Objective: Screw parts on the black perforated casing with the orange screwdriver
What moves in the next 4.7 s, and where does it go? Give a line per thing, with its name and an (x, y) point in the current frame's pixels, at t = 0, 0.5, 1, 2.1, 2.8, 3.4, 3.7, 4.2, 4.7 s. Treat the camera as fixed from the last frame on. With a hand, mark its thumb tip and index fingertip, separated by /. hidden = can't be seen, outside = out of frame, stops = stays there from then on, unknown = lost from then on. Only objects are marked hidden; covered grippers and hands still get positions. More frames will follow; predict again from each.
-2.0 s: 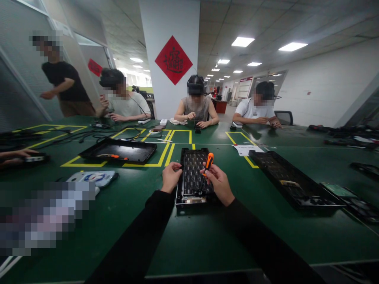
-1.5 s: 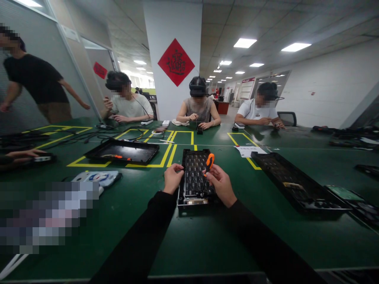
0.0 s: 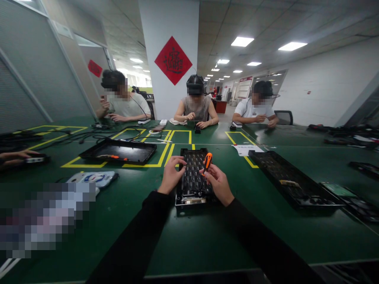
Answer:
left hand: (185, 168)/(186, 166) (200, 197)/(201, 194) (200, 196)/(202, 193) (200, 197)/(200, 193) (200, 197)/(200, 193) (182, 163)/(180, 159) (182, 169)/(185, 164) stops

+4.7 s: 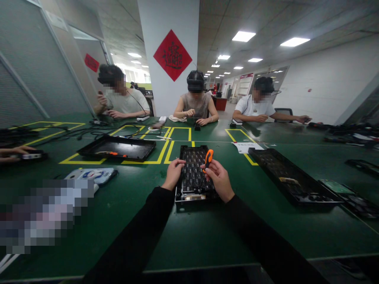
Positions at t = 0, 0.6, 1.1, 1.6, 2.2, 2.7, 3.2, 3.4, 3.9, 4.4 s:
left hand: (183, 164)/(185, 163) (183, 164)/(186, 163) (183, 164)/(186, 163) (183, 165)/(186, 164) (182, 165)/(185, 163) (181, 164)/(188, 167) (182, 165)/(188, 167) (193, 171)/(196, 170) (199, 192)/(202, 189) (200, 193)/(202, 190)

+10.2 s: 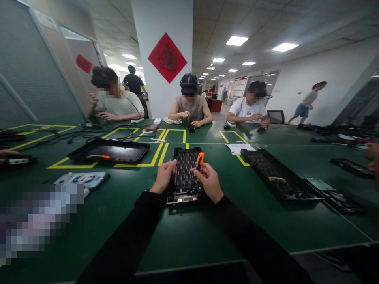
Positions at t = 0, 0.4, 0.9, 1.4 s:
left hand: (176, 162)/(174, 173) (174, 165)/(166, 172) stops

